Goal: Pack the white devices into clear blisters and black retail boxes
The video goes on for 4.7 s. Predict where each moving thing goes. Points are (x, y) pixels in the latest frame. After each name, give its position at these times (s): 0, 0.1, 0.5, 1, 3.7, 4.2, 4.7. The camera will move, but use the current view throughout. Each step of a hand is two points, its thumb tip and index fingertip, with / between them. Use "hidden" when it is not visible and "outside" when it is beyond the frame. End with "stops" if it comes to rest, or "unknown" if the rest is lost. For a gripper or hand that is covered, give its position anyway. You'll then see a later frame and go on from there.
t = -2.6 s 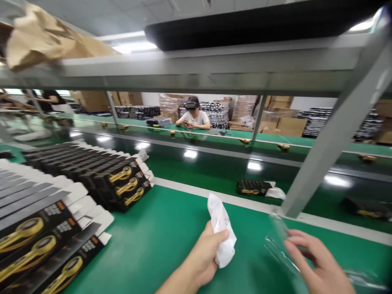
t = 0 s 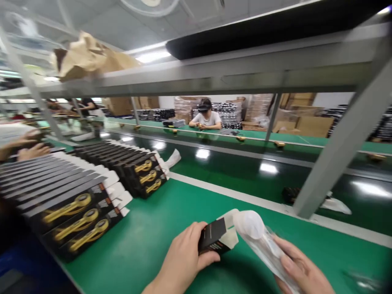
white device in white sleeve: hidden (263, 246) (273, 270) (281, 271) (345, 199) stops
clear plastic blister: hidden (271, 252) (280, 277) (287, 279) hidden hidden hidden
black retail box: (216, 236) (219, 238) (222, 256) (226, 262) (250, 188) stops
white device in white sleeve: (173, 158) (173, 158) (173, 158) (173, 158) hidden hidden (222, 224)
left hand: (219, 257)/(209, 230) (223, 257)/(212, 229) (232, 288)/(219, 242) (232, 290)/(220, 246) unknown

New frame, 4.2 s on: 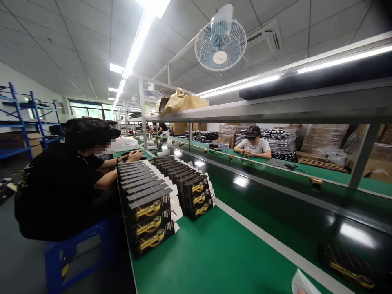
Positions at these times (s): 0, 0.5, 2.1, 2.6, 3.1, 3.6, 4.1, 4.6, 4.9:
black retail box: (149, 209) (149, 209) (149, 209) (176, 199) outside outside outside outside outside

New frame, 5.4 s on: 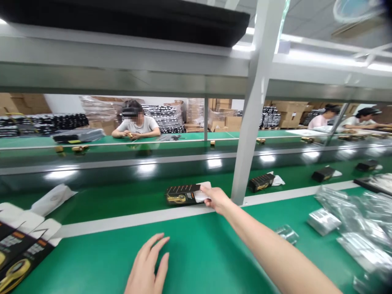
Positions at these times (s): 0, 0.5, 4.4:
white device in white sleeve: (202, 194) (211, 192) (211, 192)
black retail box: (183, 194) (247, 179) (247, 179)
white device in white sleeve: (52, 199) (52, 199) (128, 258)
clear plastic blister: (288, 235) (288, 235) (201, 231)
right hand: (202, 188)/(201, 195) (235, 211)/(229, 199) (207, 237)/(207, 220)

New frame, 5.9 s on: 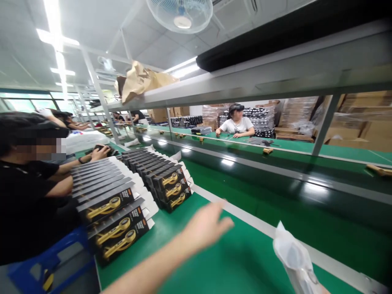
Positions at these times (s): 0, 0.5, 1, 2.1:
black retail box: (170, 179) (177, 177) (269, 259) outside
left hand: (229, 224)/(227, 203) (185, 185)/(183, 172) (268, 278)/(260, 249) outside/(281, 282)

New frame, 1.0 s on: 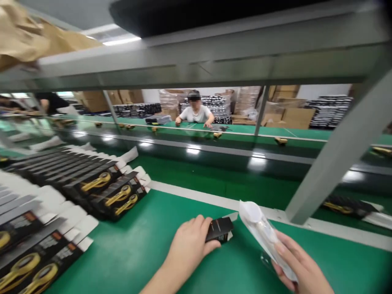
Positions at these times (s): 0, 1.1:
black retail box: (219, 230) (230, 267)
left hand: (217, 247)/(211, 225) (226, 293)/(225, 245)

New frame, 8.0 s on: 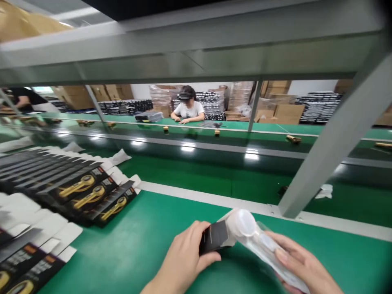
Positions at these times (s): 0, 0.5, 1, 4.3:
white device in white sleeve: (263, 245) (271, 273) (269, 281) (284, 181)
clear plastic blister: (269, 251) (279, 277) (274, 283) hidden
black retail box: (214, 237) (226, 266) (241, 280) (256, 179)
white device in white sleeve: (118, 158) (118, 158) (118, 158) (213, 229)
left hand: (218, 255)/(209, 229) outside/(221, 248) outside/(235, 259) (242, 239)/(227, 225)
right hand: (276, 243)/(260, 237) (284, 271)/(271, 259) (267, 284)/(259, 238) (282, 248)/(280, 228)

